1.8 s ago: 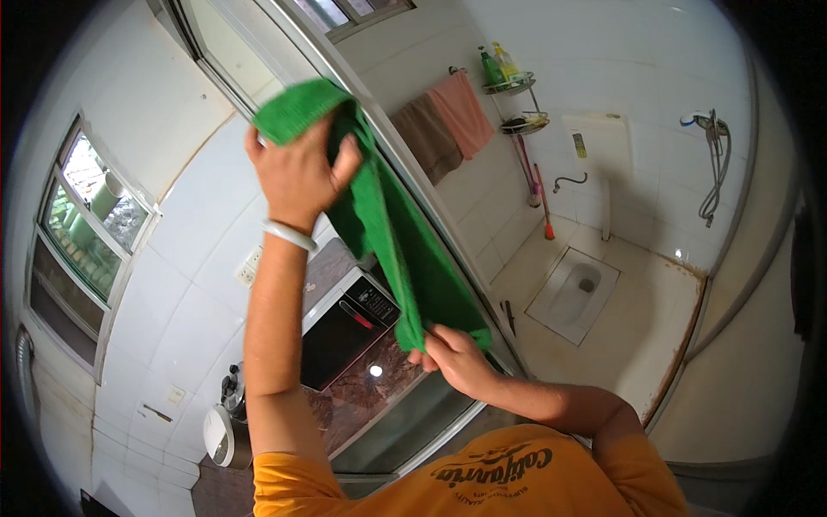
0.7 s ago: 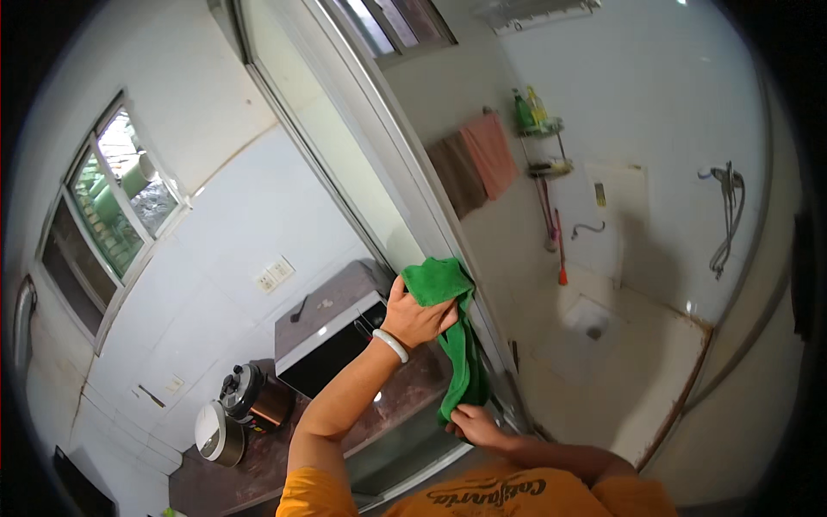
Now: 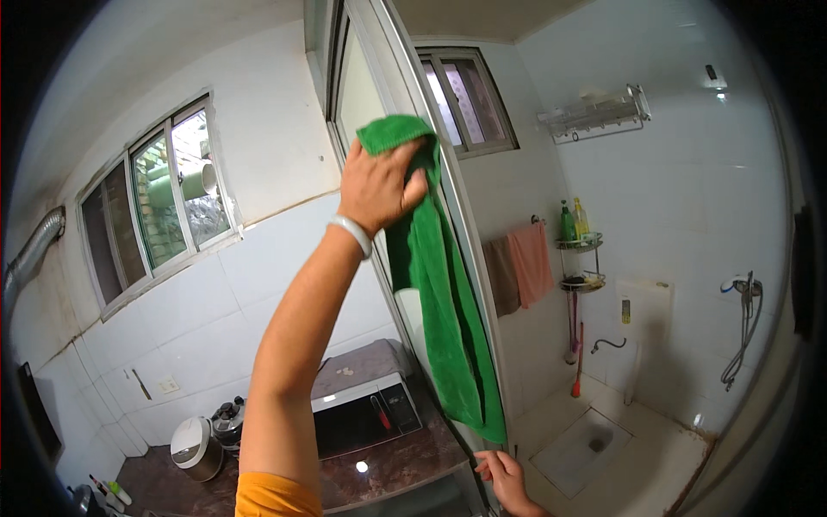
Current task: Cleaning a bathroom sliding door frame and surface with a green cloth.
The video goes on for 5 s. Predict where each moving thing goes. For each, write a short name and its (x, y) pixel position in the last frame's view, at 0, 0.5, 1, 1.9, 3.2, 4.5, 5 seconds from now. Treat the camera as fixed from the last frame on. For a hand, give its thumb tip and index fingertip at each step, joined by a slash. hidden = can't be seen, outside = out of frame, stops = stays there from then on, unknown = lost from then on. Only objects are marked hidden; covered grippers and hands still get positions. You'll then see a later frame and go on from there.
green cloth: (433, 265) (436, 251) (458, 328) (416, 173) (427, 250) (429, 206) (426, 304)
left hand: (423, 173)/(423, 137) (419, 149)/(412, 119) (454, 297)/(457, 258) (376, 35)/(370, 15) (423, 182)/(421, 142) (390, 88)/(390, 66) (399, 250)/(394, 196)
right hand: (490, 455)/(477, 455) (517, 423)/(503, 428) (522, 383)/(519, 372) (510, 372)/(503, 360) (506, 371)/(501, 362) (499, 376)/(502, 361) (507, 370)/(510, 357)

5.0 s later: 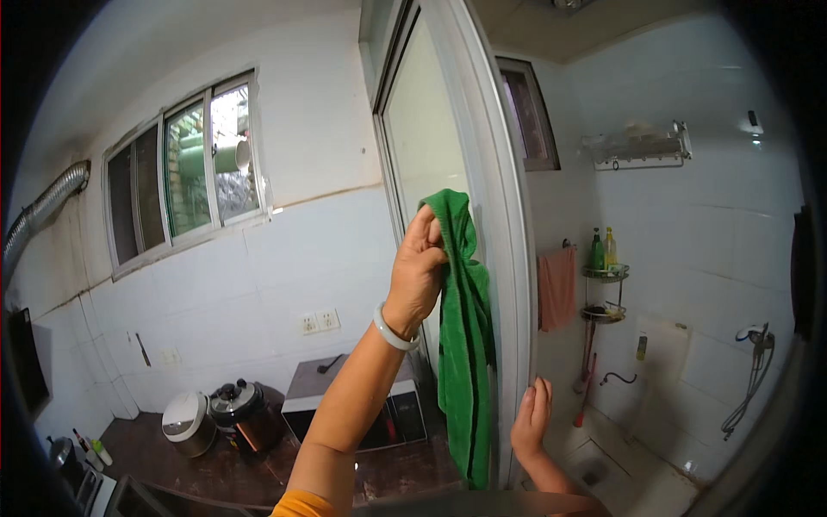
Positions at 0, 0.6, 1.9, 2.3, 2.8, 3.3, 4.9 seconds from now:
green cloth: (463, 317) (469, 371) (468, 440) (416, 400) (463, 283) (463, 196) (459, 77)
left hand: (443, 256)/(445, 199) (442, 312)/(459, 278) (457, 441)/(484, 426) (431, 360)/(441, 331) (485, 249)/(491, 208) (457, 117)/(473, 101) outside
right hand: (528, 393)/(532, 380) (504, 416)/(508, 391) (496, 357)/(493, 337) (521, 371)/(518, 368) (516, 364)/(520, 345) (509, 376)/(522, 356) (498, 389)/(514, 367)

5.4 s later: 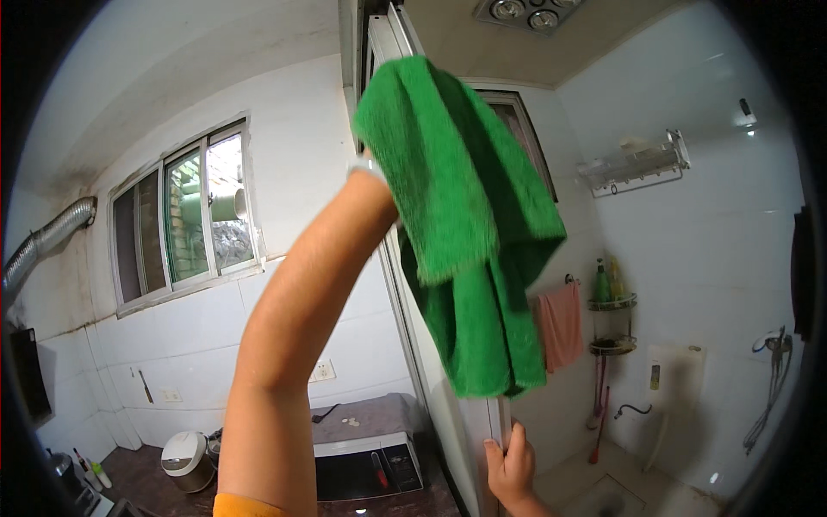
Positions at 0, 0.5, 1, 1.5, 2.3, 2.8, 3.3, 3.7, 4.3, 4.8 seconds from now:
green cloth: (459, 220) (462, 384) (447, 297) (431, 160) (439, 207) (481, 442) outside (442, 516) outside outside
left hand: (439, 116)/(442, 89) (438, 330)/(467, 311) (420, 196)/(439, 177) (387, 54)/(390, 37) (410, 127)/(427, 116) (469, 392)/(495, 389) (496, 509)/(519, 495) outside/(467, 499) outside outside
right hand: (487, 442)/(504, 425) (500, 433)/(495, 413) (473, 438)/(486, 422) (483, 446)/(501, 424) (499, 450)/(509, 432) (520, 498)/(520, 486) outside outside outside outside

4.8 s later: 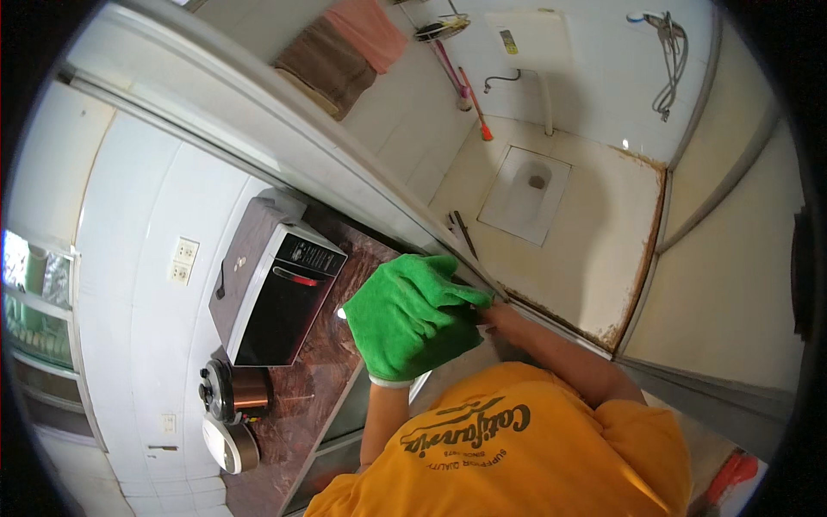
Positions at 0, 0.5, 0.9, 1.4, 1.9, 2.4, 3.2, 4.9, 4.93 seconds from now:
green cloth: (408, 313) (416, 316) (460, 314) (466, 234) (403, 167) (397, 155) (471, 251) (493, 292) (493, 294)
left hand: (416, 313)/(403, 290) (400, 315)/(390, 293) (387, 310)/(394, 293) (437, 321)/(454, 316) (396, 365)/(410, 359) (392, 356)/(405, 351) (327, 110)/(213, 116) (285, 123)/(208, 117) (283, 125)/(208, 119)
right hand: (475, 305)/(471, 309) (506, 290)/(486, 300) (541, 287)/(520, 282) (459, 215)/(444, 193) (355, 179)/(352, 157) (382, 141)/(368, 134) (462, 241)/(453, 237) (488, 293)/(487, 288) (489, 294)/(487, 290)

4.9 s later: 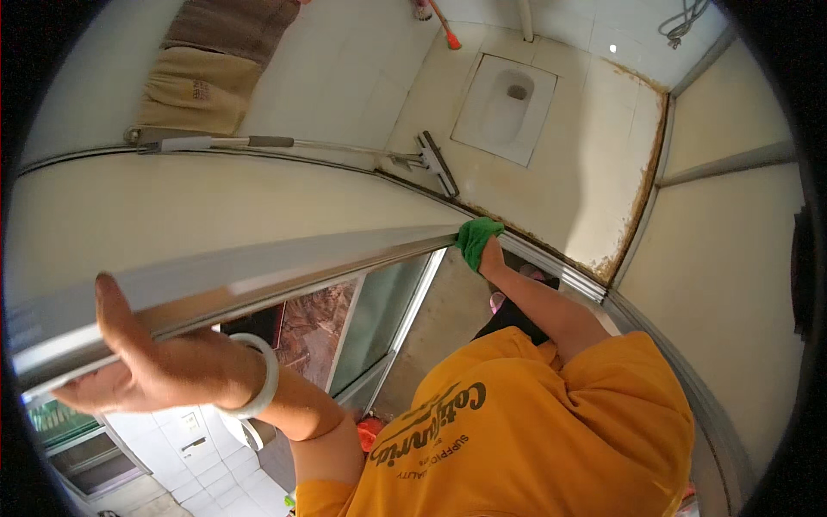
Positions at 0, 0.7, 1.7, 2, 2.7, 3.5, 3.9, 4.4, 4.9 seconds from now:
green cloth: (476, 240) (499, 234) (569, 241) (694, 257) (588, 256) (531, 245) (493, 239) (470, 250) (483, 247)
left hand: (105, 274)/(49, 325) (95, 343)/(82, 308) (131, 187)/(38, 306) (131, 185)/(41, 295) (125, 186)/(44, 298) (107, 260)/(50, 320) (113, 284)/(57, 344) (114, 276)/(53, 339) (116, 300)/(61, 367)
right hand: (470, 242)/(469, 236) (482, 237)/(477, 234) (597, 195)/(570, 175) (740, 233)/(725, 186) (603, 214)/(588, 197) (517, 248)/(521, 243) (482, 247)/(486, 236) (445, 250)/(448, 243) (458, 245)/(463, 247)

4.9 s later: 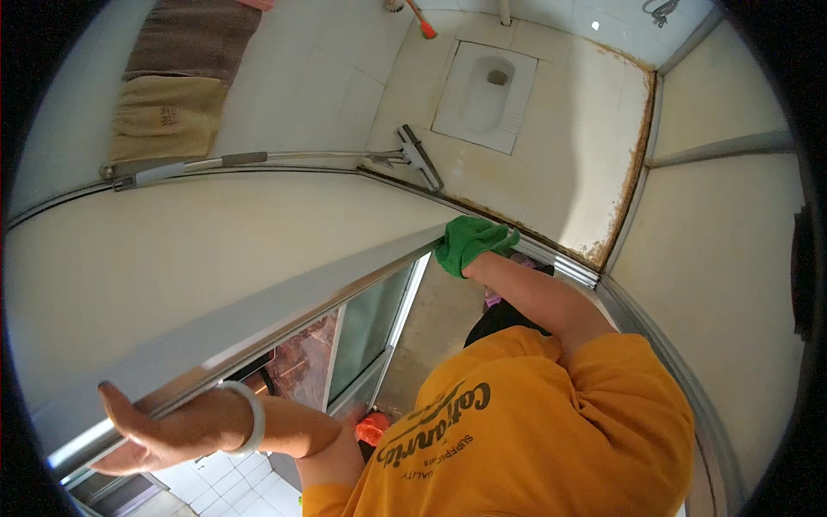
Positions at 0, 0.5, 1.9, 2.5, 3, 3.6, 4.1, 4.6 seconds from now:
green cloth: (469, 243) (481, 236) (415, 293) (424, 343) (398, 223) (408, 231) (431, 245) (428, 248)
left hand: (111, 378)/(78, 435) (132, 380)/(108, 368) (113, 299)/(58, 410) (100, 280)/(45, 376) (105, 272)/(49, 370) (105, 268)/(47, 370) (84, 297)/(43, 379) (103, 266)/(49, 371)
right hand: (443, 243)/(448, 244) (462, 244)/(468, 239) (395, 323)/(381, 310) (402, 301)/(389, 321) (335, 216)/(313, 202) (383, 224)/(380, 216) (405, 242)/(404, 231) (399, 252)/(401, 235)

